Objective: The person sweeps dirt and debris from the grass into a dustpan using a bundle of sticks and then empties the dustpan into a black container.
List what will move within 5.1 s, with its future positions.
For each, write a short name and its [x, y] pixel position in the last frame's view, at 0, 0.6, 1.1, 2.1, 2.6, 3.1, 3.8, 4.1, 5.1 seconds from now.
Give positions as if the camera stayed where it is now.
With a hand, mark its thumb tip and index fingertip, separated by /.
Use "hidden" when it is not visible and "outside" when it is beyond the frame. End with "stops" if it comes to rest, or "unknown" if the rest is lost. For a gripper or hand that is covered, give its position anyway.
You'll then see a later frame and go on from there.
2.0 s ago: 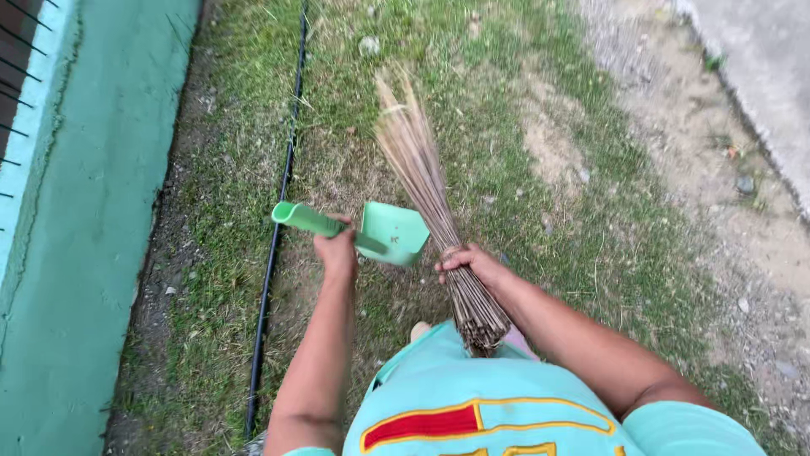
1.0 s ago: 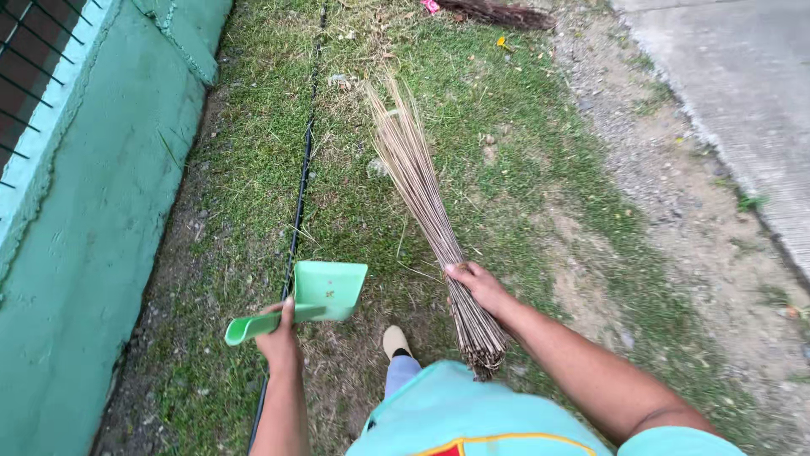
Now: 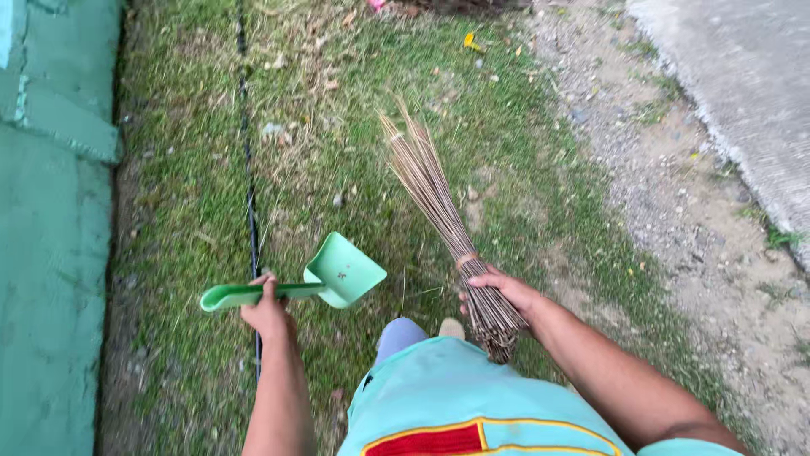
green long-handled dustpan: [327, 281] [376, 128] [399, 125] [399, 125] [399, 125] [399, 125] [401, 111] [400, 90] [368, 126]
stick bundle broom: [452, 232] [487, 118] [556, 54] outside outside outside [423, 4] outside [377, 15]
left hand: [270, 273]/[265, 272] [336, 105]/[331, 101] [398, 6]/outside [390, 37]/[372, 57] [375, 51]/[366, 69] [375, 72]/[366, 89] [378, 80]/[376, 88] [380, 57]/[374, 59] [394, 99]/[388, 96]
right hand: [474, 280]/[468, 269] [507, 150]/[508, 158] [561, 77]/[564, 89] outside outside outside [452, 1]/[454, 9] outside [395, 2]/[399, 16]

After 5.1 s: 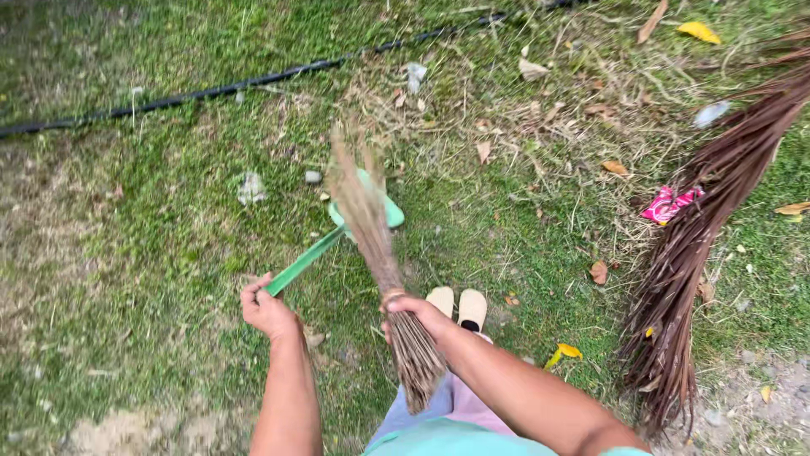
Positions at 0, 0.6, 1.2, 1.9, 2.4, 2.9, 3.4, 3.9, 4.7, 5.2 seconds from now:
green long-handled dustpan: [342, 225] [328, 239] [255, 286] [251, 285] [224, 192] [211, 155] [218, 131] [238, 109] [271, 17] outside
stick bundle broom: [383, 269] [460, 248] [407, 262] [386, 236] [356, 173] [327, 116] [276, 102] [345, 111] [332, 33] [399, 4]
left hand: [266, 287]/[263, 280] [208, 322]/[201, 312] [187, 319]/[186, 316] [140, 343]/[139, 335] [109, 229]/[108, 220] [107, 174]/[106, 166] [110, 138]/[110, 126] [123, 99]/[125, 88] outside outside
right hand: [390, 304]/[381, 306] [480, 270]/[458, 280] [404, 282]/[402, 286] [379, 261]/[376, 264] [351, 194]/[353, 203] [323, 129]/[325, 144] [281, 114]/[282, 135] [328, 132]/[331, 152] [321, 46]/[318, 65] [385, 5]/[377, 24]

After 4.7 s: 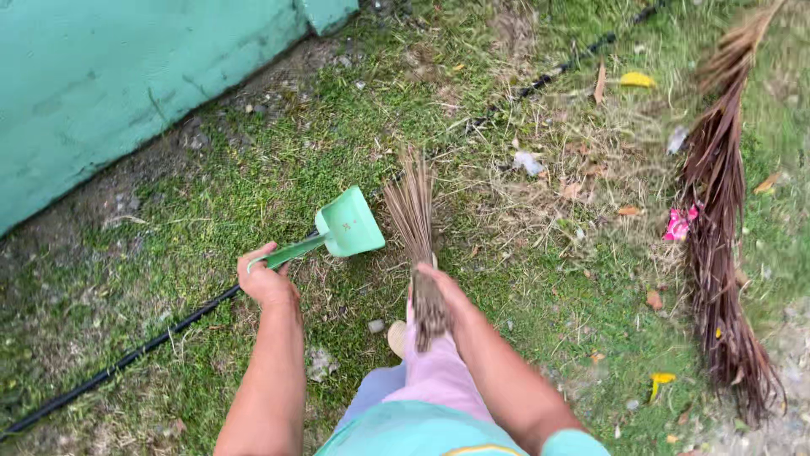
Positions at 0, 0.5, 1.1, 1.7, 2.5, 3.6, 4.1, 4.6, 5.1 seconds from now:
green long-handled dustpan: [330, 234] [359, 159] [445, 86] [444, 43] outside outside outside outside outside
stick bundle broom: [420, 247] [475, 206] [509, 169] [518, 131] [573, 84] outside [677, 7] [686, 3] outside
left hand: [260, 256]/[263, 251] [297, 164]/[302, 162] [369, 78]/[376, 68] [385, 18]/[392, 12] outside outside outside outside outside
right hand: [420, 266]/[415, 276] [468, 215]/[458, 226] [506, 177]/[494, 183] [506, 130]/[494, 138] [573, 94]/[557, 96] outside outside outside/[670, 1] outside

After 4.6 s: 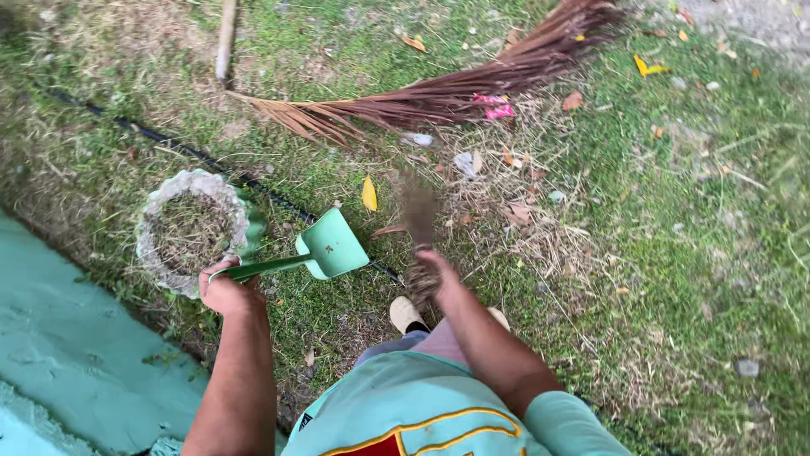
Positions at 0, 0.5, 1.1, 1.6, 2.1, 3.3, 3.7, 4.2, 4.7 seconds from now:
green long-handled dustpan: [314, 255] [347, 226] [315, 238] [339, 249] [344, 242] [338, 228] [322, 218] [327, 213] [363, 195]
stick bundle broom: [421, 238] [444, 270] [449, 293] [521, 274] [455, 254] [402, 226] [408, 214] [506, 188] [501, 260]
left hand: [227, 267]/[223, 266] [258, 235]/[261, 233] [236, 251]/[236, 251] [252, 250]/[256, 249] [248, 241]/[259, 238] [237, 256]/[235, 256] [228, 255]/[227, 253] [228, 239]/[229, 238] [301, 170]/[301, 170]
right hand: [422, 250]/[419, 252] [454, 301]/[446, 312] [470, 332]/[463, 340] [535, 312]/[527, 317] [470, 276]/[464, 288] [416, 244]/[407, 254] [412, 245]/[405, 261] [507, 211]/[499, 217] [510, 295]/[504, 301]

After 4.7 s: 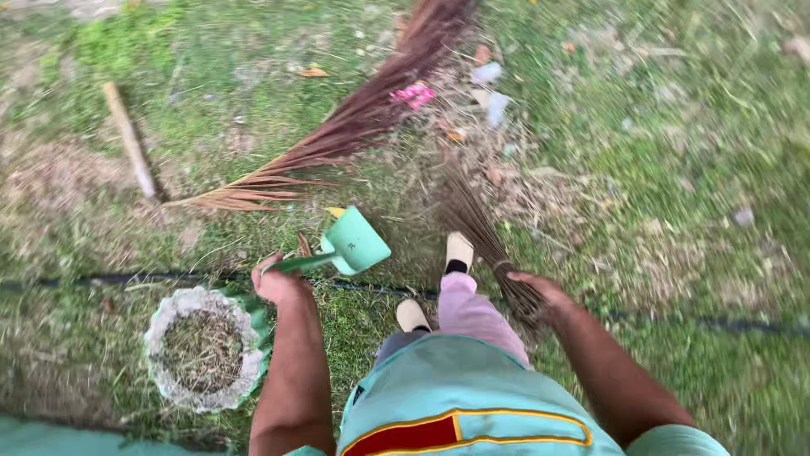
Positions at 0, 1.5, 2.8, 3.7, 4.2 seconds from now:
green long-handled dustpan: [338, 253] [424, 179] [400, 160] stops
stick bundle broom: [489, 247] [509, 242] [560, 192] [446, 228] [556, 260]
left hand: [271, 262]/[271, 262] [384, 178]/[390, 171] [381, 149]/[391, 145] [393, 145]/[400, 146] [395, 140]/[402, 139]
right hand: [512, 276]/[509, 282] [525, 293]/[527, 277] [561, 231]/[561, 231] [427, 260]/[443, 264] [536, 279]/[535, 285]

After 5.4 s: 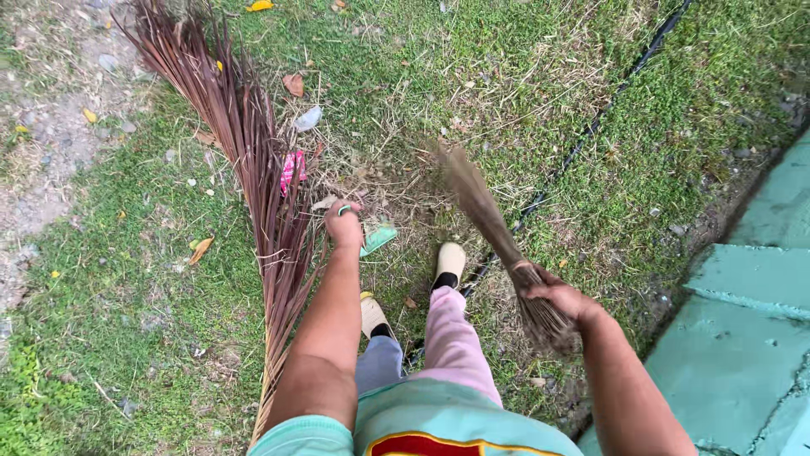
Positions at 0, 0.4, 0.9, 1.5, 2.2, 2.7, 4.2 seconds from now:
green long-handled dustpan: [370, 239] [358, 247] [358, 241] [383, 171] [378, 165] [375, 178] [380, 174]
stick bundle broom: [504, 247] [436, 278] [433, 260] [543, 159] [502, 128] [537, 240] [460, 211]
left hand: [349, 210]/[356, 204] [337, 223]/[344, 215] [338, 222]/[342, 213] [355, 163]/[363, 162] [352, 156]/[362, 156] [359, 166]/[367, 167] [370, 173]/[381, 167]
right hand: [524, 294]/[521, 261] [466, 330]/[461, 294] [449, 298]/[450, 273] [538, 185]/[529, 197] [506, 165]/[505, 162] [564, 300]/[560, 285] [493, 259]/[486, 239]

